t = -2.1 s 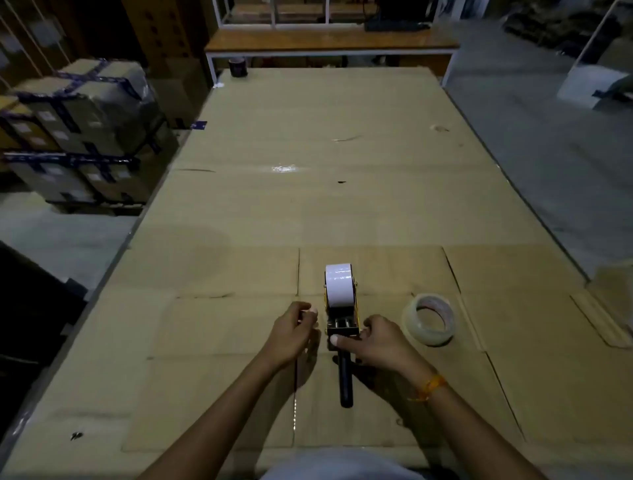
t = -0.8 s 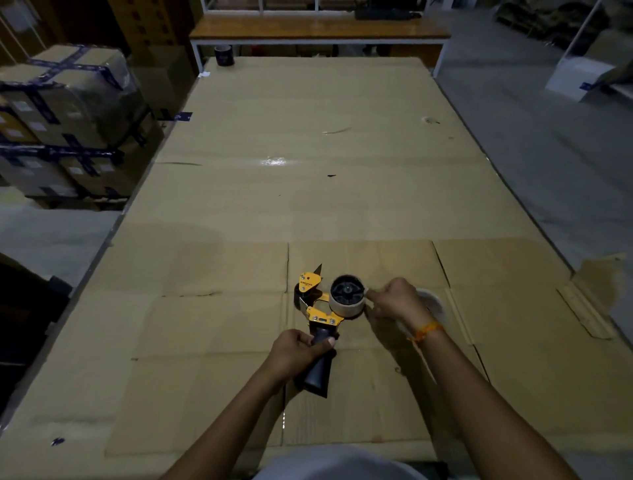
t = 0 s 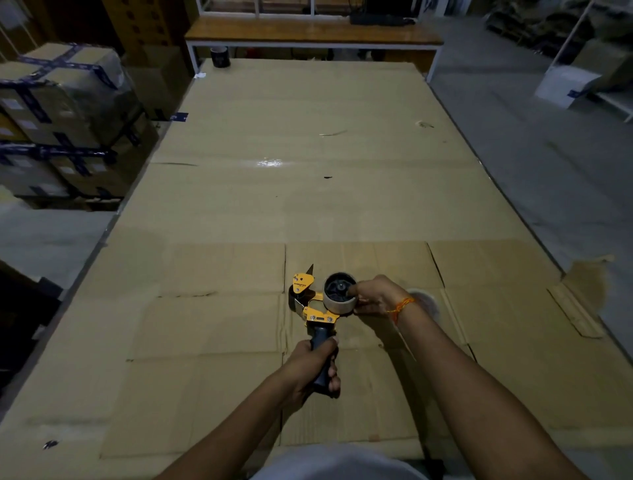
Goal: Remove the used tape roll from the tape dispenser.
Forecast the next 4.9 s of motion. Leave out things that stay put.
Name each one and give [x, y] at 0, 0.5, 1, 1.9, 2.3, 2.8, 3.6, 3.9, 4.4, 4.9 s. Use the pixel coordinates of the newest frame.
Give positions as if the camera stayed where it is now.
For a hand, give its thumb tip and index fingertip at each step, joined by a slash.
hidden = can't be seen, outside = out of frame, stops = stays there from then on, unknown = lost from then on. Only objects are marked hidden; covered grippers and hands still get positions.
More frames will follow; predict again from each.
yellow and black tape dispenser: [319, 316] [319, 314] [320, 315] [319, 315] [323, 313] [319, 314] [312, 291] [313, 291] [318, 292] [318, 291]
empty white cardboard tape core: [340, 293] [338, 290] [340, 291] [335, 288] [333, 286] [338, 285] [305, 249] [304, 250] [314, 251] [317, 251]
left hand: [339, 341]/[332, 357] [337, 342]/[334, 355] [339, 341]/[335, 354] [339, 341]/[339, 357] [316, 277]/[303, 266] [334, 307]/[334, 269] [322, 268]/[311, 246] [318, 273]/[311, 245] [326, 274]/[319, 244] [329, 273]/[322, 243]
right hand: [348, 296]/[356, 295] [347, 292]/[350, 291] [349, 276]/[356, 284] [342, 281]/[349, 283] [352, 279]/[350, 286] [336, 307]/[343, 282] [322, 248]/[319, 241] [319, 252]/[321, 241] [326, 261]/[328, 242] [332, 262]/[332, 245]

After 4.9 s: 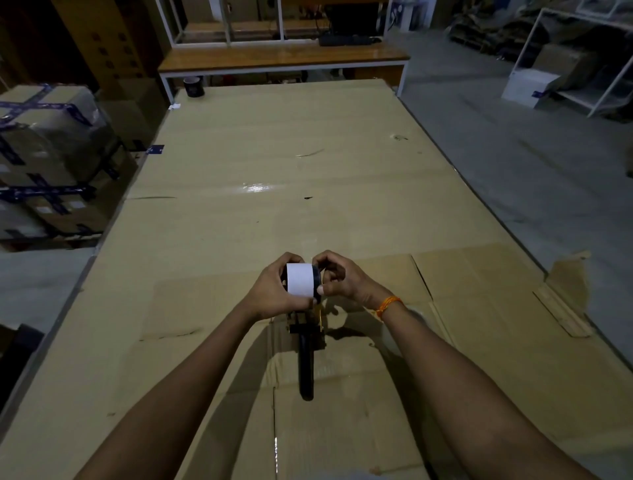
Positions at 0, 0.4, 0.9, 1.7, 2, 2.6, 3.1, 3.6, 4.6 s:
yellow and black tape dispenser: [305, 321] [305, 321] [300, 333] [293, 350] [295, 356] [294, 359] [292, 360] [289, 362] [283, 364]
empty white cardboard tape core: [300, 279] [302, 279] [295, 289] [285, 310] [291, 314] [289, 316] [283, 317] [275, 320] [271, 322]
left hand: [313, 301]/[304, 270] [314, 300]/[304, 270] [310, 307]/[300, 279] [302, 294]/[297, 299] [306, 302]/[303, 295] [305, 307]/[305, 297] [298, 307]/[299, 296] [292, 307]/[291, 297] [291, 314]/[283, 301]
right hand: [315, 289]/[316, 270] [316, 290]/[316, 270] [307, 290]/[307, 286] [297, 312]/[302, 292] [305, 325]/[309, 298] [308, 330]/[312, 296] [304, 329]/[308, 296] [300, 327]/[304, 296] [300, 330]/[302, 298]

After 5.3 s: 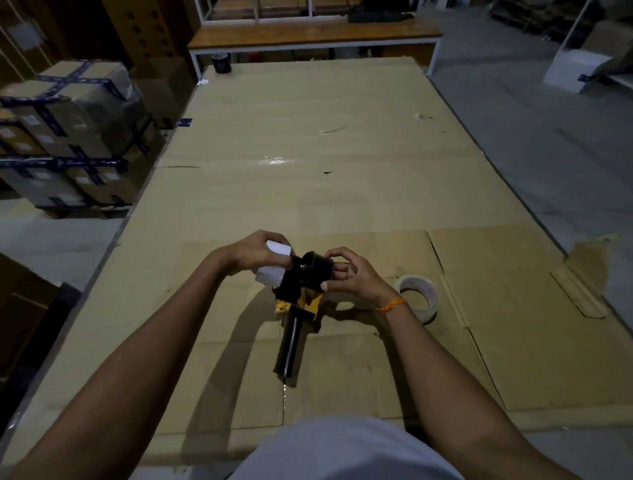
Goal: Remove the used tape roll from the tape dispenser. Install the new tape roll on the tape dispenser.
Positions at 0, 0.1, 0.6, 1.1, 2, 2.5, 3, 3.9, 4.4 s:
yellow and black tape dispenser: [298, 305] [297, 302] [314, 300] [299, 306] [298, 311] [302, 307] stops
empty white cardboard tape core: [274, 262] [269, 255] [303, 251] [332, 254] [361, 292] stops
full roll of clear tape: [415, 299] [415, 299] [415, 299] [415, 299] [409, 296] [397, 264] [302, 268] [298, 278] [296, 276]
left hand: [295, 262]/[292, 257] [290, 254]/[282, 244] [320, 257]/[297, 236] [345, 263]/[320, 239] [314, 283]/[310, 267] [284, 297]/[285, 285] [262, 301]/[257, 289] [263, 315]/[257, 310] [261, 318]/[254, 313]
right hand: [321, 288]/[324, 259] [325, 286]/[327, 260] [323, 292]/[326, 263] [330, 286]/[347, 240] [382, 314]/[415, 262] [374, 282]/[414, 241] [291, 290]/[312, 244] [301, 293]/[302, 267] [302, 299]/[293, 259]

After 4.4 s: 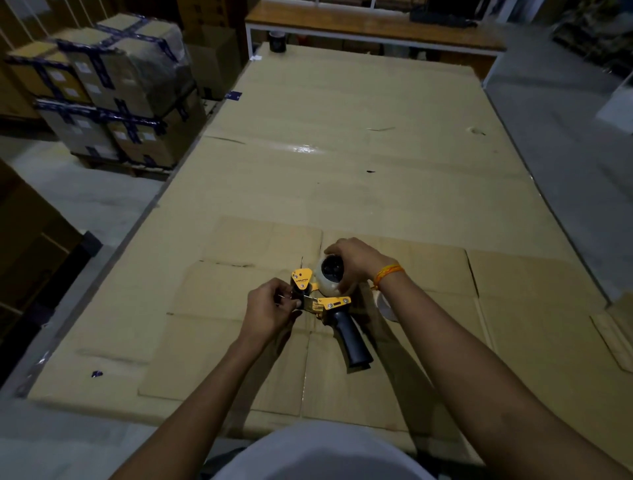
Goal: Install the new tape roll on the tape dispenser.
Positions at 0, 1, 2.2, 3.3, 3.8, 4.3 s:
full roll of clear tape: [333, 271] [334, 277] [337, 273] [339, 275] [346, 274] [347, 274]
left hand: [291, 305]/[286, 299] [293, 303]/[290, 300] [319, 296]/[313, 286] [317, 307]/[310, 306] [305, 316]/[299, 313] [301, 315]/[297, 309]
right hand: [335, 294]/[330, 253] [334, 292]/[317, 262] [328, 327]/[355, 300] [332, 321]/[346, 320] [342, 319]/[352, 319] [343, 319]/[353, 320]

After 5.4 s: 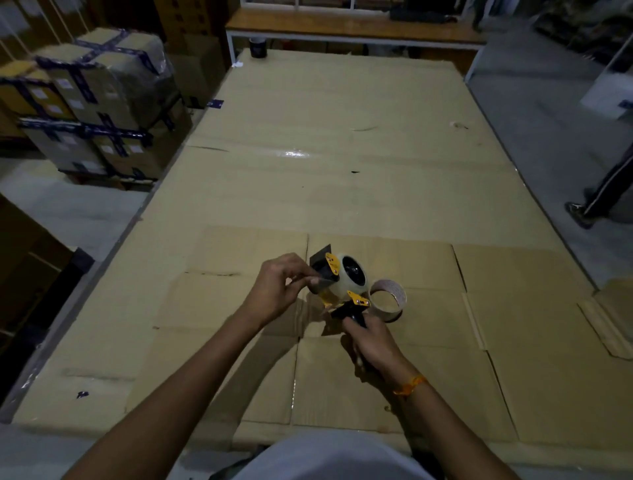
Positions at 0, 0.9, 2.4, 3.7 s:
yellow and black tape dispenser: [349, 299] [353, 315] [355, 300] [336, 284]
full roll of clear tape: [348, 275] [352, 298] [354, 283] [348, 261]
left hand: [315, 280]/[316, 278] [354, 234]/[344, 232] [341, 242]/[346, 244] [273, 247]/[286, 255]
right hand: [345, 321]/[346, 339] [347, 340]/[352, 367] [356, 301]/[348, 325] [330, 309]/[341, 314]

